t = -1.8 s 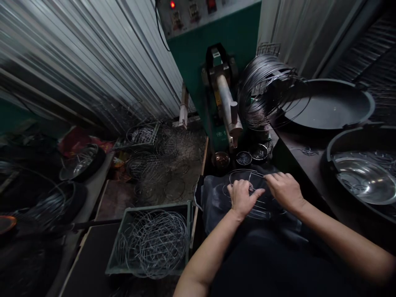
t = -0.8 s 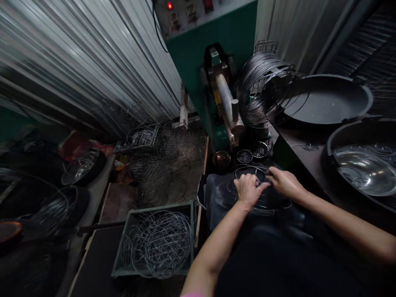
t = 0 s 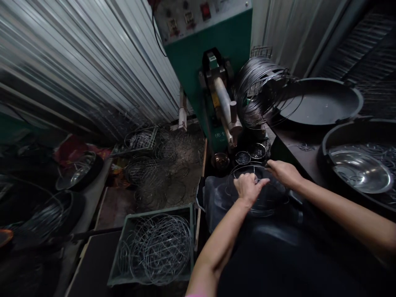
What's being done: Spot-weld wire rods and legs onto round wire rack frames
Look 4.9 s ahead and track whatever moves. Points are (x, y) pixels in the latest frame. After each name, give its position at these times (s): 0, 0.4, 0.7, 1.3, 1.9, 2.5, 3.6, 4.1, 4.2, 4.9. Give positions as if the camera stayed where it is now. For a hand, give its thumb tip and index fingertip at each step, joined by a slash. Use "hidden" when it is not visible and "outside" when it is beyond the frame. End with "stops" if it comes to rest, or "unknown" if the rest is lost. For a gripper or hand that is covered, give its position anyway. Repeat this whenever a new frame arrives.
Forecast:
round wire rack frame: (259, 190) (257, 192) (257, 194) (255, 193) (258, 193) (255, 197) (243, 200) (241, 203) (246, 194) (255, 191)
thin wire ring: hidden hidden hidden hidden hidden hidden hidden (257, 158) (258, 139) (259, 167)
left hand: (268, 180)/(256, 185) (266, 181)/(254, 186) (266, 182)/(254, 187) (265, 181)/(254, 187) (266, 180)/(255, 187) (261, 190)/(249, 193) (213, 182)/(211, 190) (220, 182)/(215, 188) (225, 180)/(220, 185) (263, 193)/(253, 198)
right hand: (264, 173)/(266, 174) (264, 172)/(265, 174) (263, 173)/(264, 175) (262, 173)/(262, 175) (265, 174)/(263, 174) (267, 181)/(264, 181) (273, 202)/(265, 208) (279, 161)/(265, 157) (273, 149)/(261, 144) (288, 170)/(282, 169)

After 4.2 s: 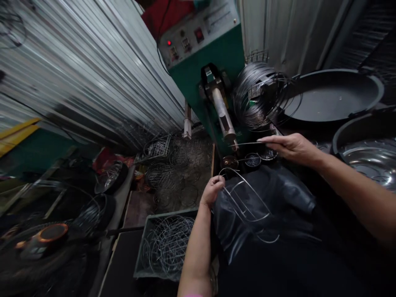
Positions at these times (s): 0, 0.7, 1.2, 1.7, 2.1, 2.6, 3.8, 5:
round wire rack frame: (245, 196) (255, 194) (248, 198) (248, 196) (249, 197) (251, 199) (241, 158) (240, 155)
thin wire ring: (251, 144) (257, 170) (252, 186) hidden hidden hidden hidden hidden
left hand: (224, 184)/(221, 188) (262, 195)/(254, 201) (257, 203)/(251, 200) (229, 189)/(232, 188) (232, 198)/(235, 195) (247, 208)/(241, 204) (240, 168)/(231, 166) (238, 162)/(230, 163)
right hand: (265, 153)/(255, 148) (283, 172)/(280, 171) (270, 188)/(270, 186) (269, 188)/(269, 188) (262, 189)/(259, 187) (261, 197)/(262, 198) (246, 154)/(252, 157) (245, 150)/(250, 153)

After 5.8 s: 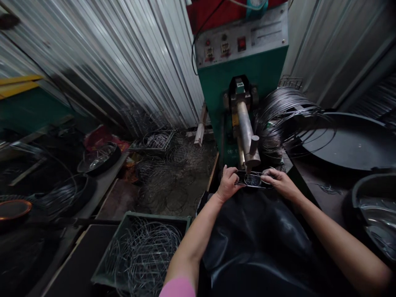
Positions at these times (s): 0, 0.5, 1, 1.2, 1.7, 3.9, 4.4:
round wire rack frame: (252, 180) (253, 181) (255, 182) (258, 182) (255, 183) (250, 184) (254, 189)
left hand: (246, 185)/(238, 182) (245, 185)/(237, 182) (245, 187)/(236, 182) (244, 188)/(238, 182) (272, 206)/(261, 192) (249, 190)/(243, 176) (255, 196)/(236, 175)
right hand: (261, 176)/(265, 180) (261, 177)/(263, 180) (272, 182)/(271, 182) (281, 187)/(278, 187) (282, 187)/(277, 188) (266, 193)/(266, 195) (275, 206)/(272, 198)

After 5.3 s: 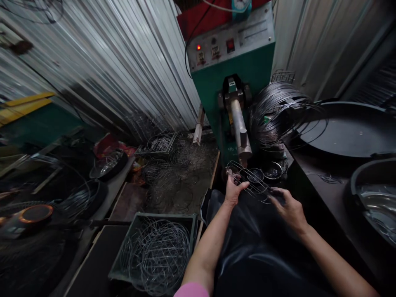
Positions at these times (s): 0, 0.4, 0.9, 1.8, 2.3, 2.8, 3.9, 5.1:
round wire rack frame: (249, 182) (249, 181) (249, 179) (246, 178) (248, 182) (249, 183) (254, 190) (247, 178)
left hand: (247, 182)/(235, 169) (249, 182)/(237, 169) (249, 180)/(239, 170) (233, 170)/(233, 172) (248, 192)/(234, 179) (258, 201)/(241, 183) (263, 199)/(248, 188) (250, 182)/(243, 178)
right hand: (270, 196)/(271, 190) (274, 199)/(269, 193) (271, 194)/(267, 192) (252, 170)/(252, 174) (273, 195)/(272, 191) (276, 201)/(271, 196) (280, 211)/(272, 203) (267, 191)/(263, 188)

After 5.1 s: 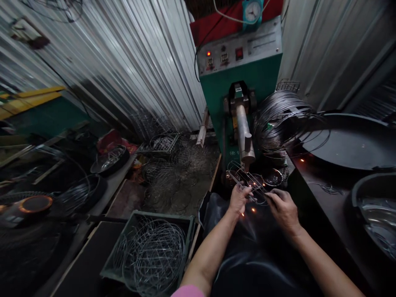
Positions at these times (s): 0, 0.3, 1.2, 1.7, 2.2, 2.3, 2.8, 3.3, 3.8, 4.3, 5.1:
round wire rack frame: (249, 183) (247, 182) (248, 185) (251, 187) (254, 192) (252, 193) (249, 195) (247, 193) (247, 185) (247, 187) (245, 184)
left hand: (251, 188)/(244, 183) (243, 179)/(242, 182) (261, 206)/(252, 190) (263, 202)/(246, 185) (255, 195)/(240, 179) (251, 192)/(239, 178) (245, 188)/(236, 180) (245, 189)/(236, 178) (251, 191)/(233, 174) (242, 185)/(237, 177) (251, 193)/(244, 187)
right hand: (267, 197)/(264, 194) (259, 185)/(255, 184) (272, 200)/(271, 197) (276, 204)/(273, 202) (271, 204)/(266, 202) (266, 199)/(261, 198) (257, 192)/(254, 192) (258, 193)/(255, 193) (265, 196)/(261, 195) (263, 197)/(258, 194) (257, 192)/(259, 193)

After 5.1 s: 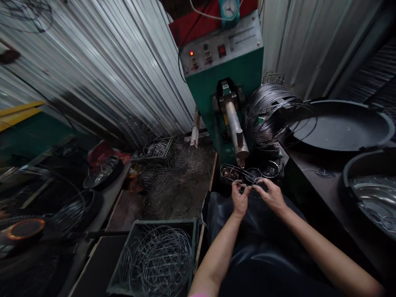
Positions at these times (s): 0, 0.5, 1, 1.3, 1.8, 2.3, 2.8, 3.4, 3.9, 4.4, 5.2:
left hand: (250, 186)/(242, 182) (243, 180)/(237, 177) (241, 176)/(237, 176) (241, 175)/(237, 176) (232, 177)/(233, 181) (222, 176)/(227, 179) (220, 176)/(225, 179) (222, 177)/(227, 180) stops
right hand: (255, 185)/(257, 185) (257, 183)/(254, 181) (255, 174)/(253, 175) (252, 171)/(251, 172) (267, 177)/(264, 178) (253, 171)/(250, 172) (250, 172)/(249, 173) (253, 175)/(251, 176) (252, 174)/(253, 178) (254, 177)/(253, 179) (256, 175)/(253, 176)

